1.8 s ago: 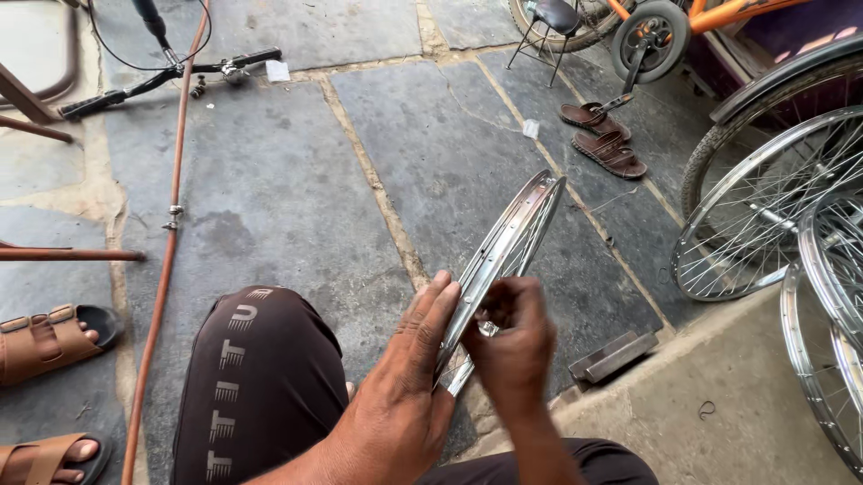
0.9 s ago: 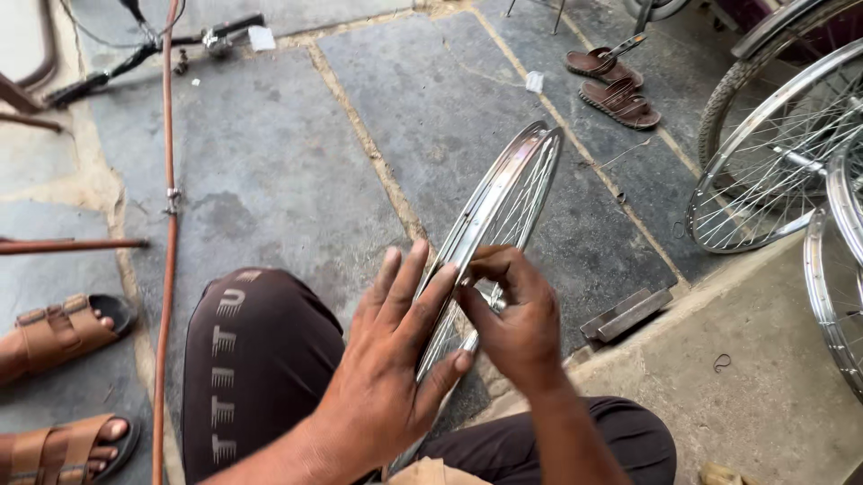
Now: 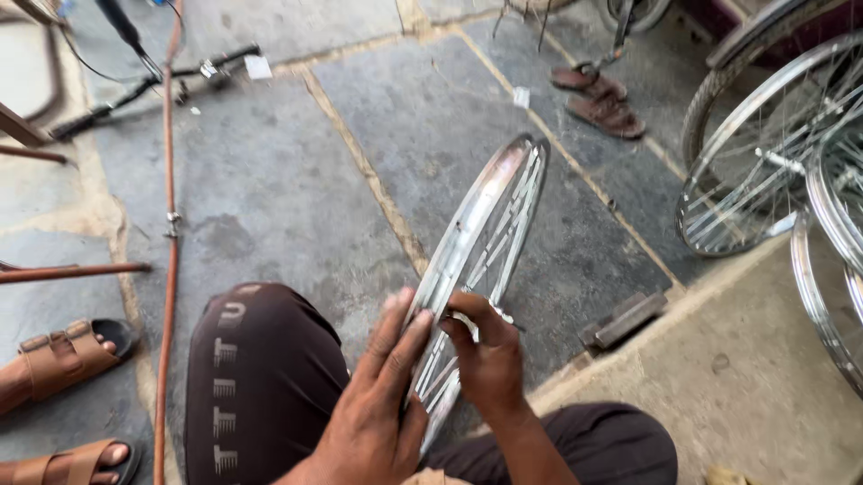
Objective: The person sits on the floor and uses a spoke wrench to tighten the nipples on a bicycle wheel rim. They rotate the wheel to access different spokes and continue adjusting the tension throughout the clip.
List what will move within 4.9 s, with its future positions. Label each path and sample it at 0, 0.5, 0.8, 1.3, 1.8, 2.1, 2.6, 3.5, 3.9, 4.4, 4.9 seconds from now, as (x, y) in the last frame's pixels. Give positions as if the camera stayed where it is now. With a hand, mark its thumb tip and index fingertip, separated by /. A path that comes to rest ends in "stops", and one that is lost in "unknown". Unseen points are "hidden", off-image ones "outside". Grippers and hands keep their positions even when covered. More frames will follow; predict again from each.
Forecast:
chrome spoked bicycle wheel: (472, 276) (460, 280) (462, 258) (460, 264) (466, 254) (460, 259) (465, 251) (469, 258) (478, 246) (473, 257) (472, 259)
small metal spoke wrench: (449, 314) (447, 294) hidden hidden hidden hidden hidden hidden hidden hidden hidden
left hand: (408, 391)/(424, 314) (411, 361)/(430, 261) (409, 362)/(422, 262) (408, 359)/(407, 251) (409, 371)/(416, 265) (406, 369)/(406, 264) (412, 367)/(434, 277) (435, 330)/(435, 296) (453, 327)/(451, 267) (449, 340)/(443, 274) (417, 362)/(445, 281)
right hand: (442, 318)/(447, 300) (442, 294)/(431, 257) (438, 273)/(454, 276) (427, 286)/(434, 273) (439, 276)/(465, 272) (418, 284)/(413, 252) (437, 284)/(454, 277) (469, 298)/(468, 281) (455, 301)/(456, 284) (453, 298)/(449, 260) (455, 307)/(454, 288)

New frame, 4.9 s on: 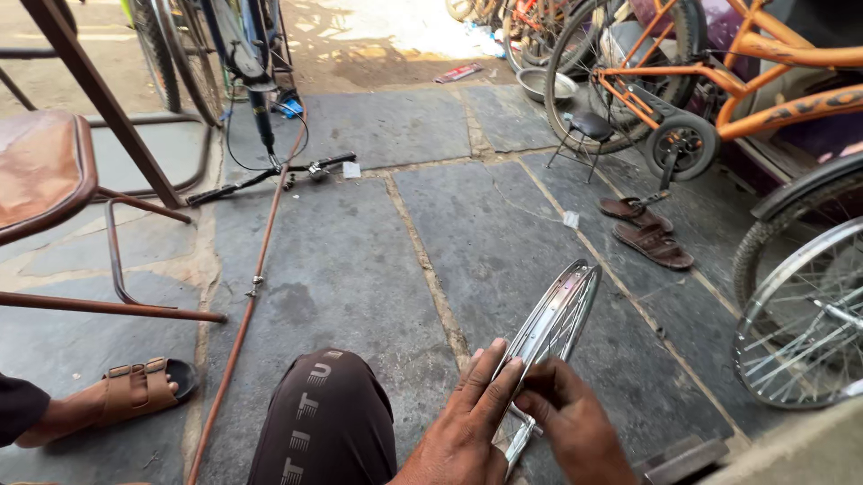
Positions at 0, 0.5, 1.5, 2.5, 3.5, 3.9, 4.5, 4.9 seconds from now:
chrome spoked bicycle wheel: (542, 353) (547, 356) (554, 359) (560, 346) (562, 345) (561, 350) (551, 361) (550, 347)
left hand: (477, 444)/(515, 369) (476, 444)/(515, 365) (512, 434)/(514, 389) (486, 436)/(526, 362) (500, 437)/(514, 333) (494, 446)/(524, 359) (498, 435)/(524, 349) (489, 430)/(505, 332)
right hand: (520, 396)/(519, 377) (505, 390)/(505, 367) (518, 400)/(510, 386) (511, 370)/(526, 364) (519, 377)/(534, 365) (528, 371)/(536, 375) (549, 370)/(542, 362) (509, 361)/(507, 355)

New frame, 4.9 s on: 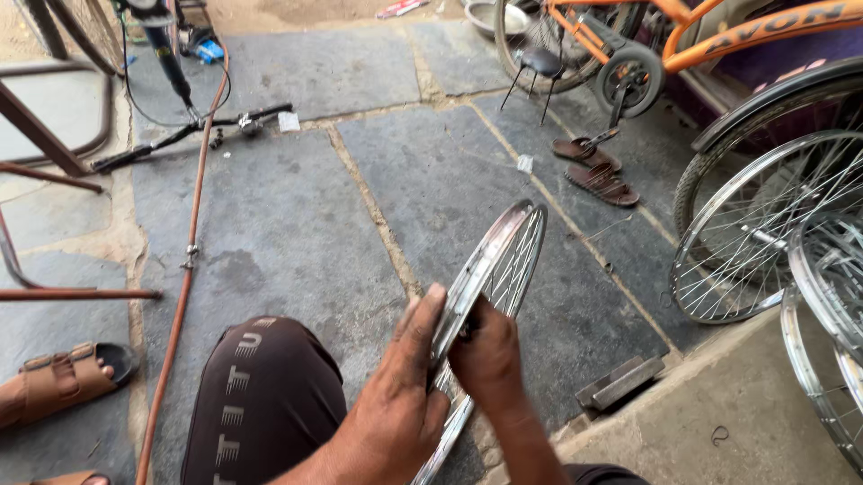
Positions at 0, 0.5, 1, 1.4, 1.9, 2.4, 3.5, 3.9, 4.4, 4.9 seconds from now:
chrome spoked bicycle wheel: (483, 299) (479, 290) (485, 285) (474, 304) (475, 311) (491, 289) (493, 293) (491, 325) (481, 307) (484, 301)
left hand: (425, 389)/(433, 288) (425, 382)/(434, 286) (429, 383)/(452, 292) (433, 394)/(432, 310) (433, 390)/(446, 310) (434, 382)/(460, 307) (436, 382)/(461, 313) (442, 386)/(445, 351) (415, 401)/(451, 315) (424, 388)/(458, 321)
right hand: (451, 314)/(450, 308) (456, 305)/(477, 292) (461, 301)/(480, 305) (498, 307)/(508, 305) (469, 319)/(452, 300) (462, 335)/(477, 309) (458, 328)/(477, 315) (465, 374)/(475, 360) (463, 339)/(455, 304) (448, 350)/(464, 322)

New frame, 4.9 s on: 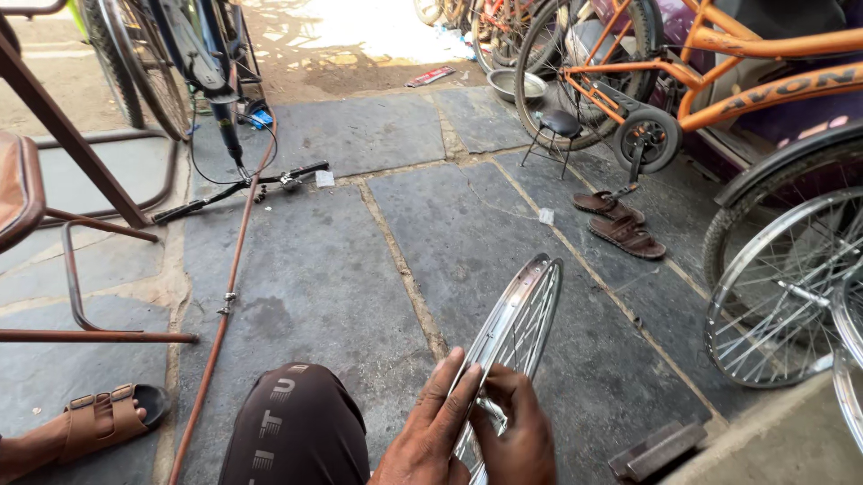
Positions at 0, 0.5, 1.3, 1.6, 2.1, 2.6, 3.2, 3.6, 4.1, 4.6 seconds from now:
chrome spoked bicycle wheel: (507, 353) (509, 350) (515, 360) (512, 357) (507, 354) (512, 350) (512, 352) (509, 365) (507, 367) (495, 387)
left hand: (447, 439)/(481, 372) (447, 449)/(466, 357) (451, 453)/(482, 364) (451, 458)/(481, 380) (443, 460)/(476, 381) (456, 461)/(478, 384) (448, 467)/(480, 389) (449, 481)/(467, 398) (445, 480)/(469, 401) (454, 422)/(481, 336)
right hand: (471, 401)/(487, 373) (462, 378)/(481, 378) (489, 391)/(491, 370) (478, 400)/(483, 386) (483, 395)/(468, 359) (485, 398)/(479, 373) (483, 403)/(463, 369) (476, 392)/(483, 377) (484, 407)/(477, 393) (487, 366)/(484, 357)

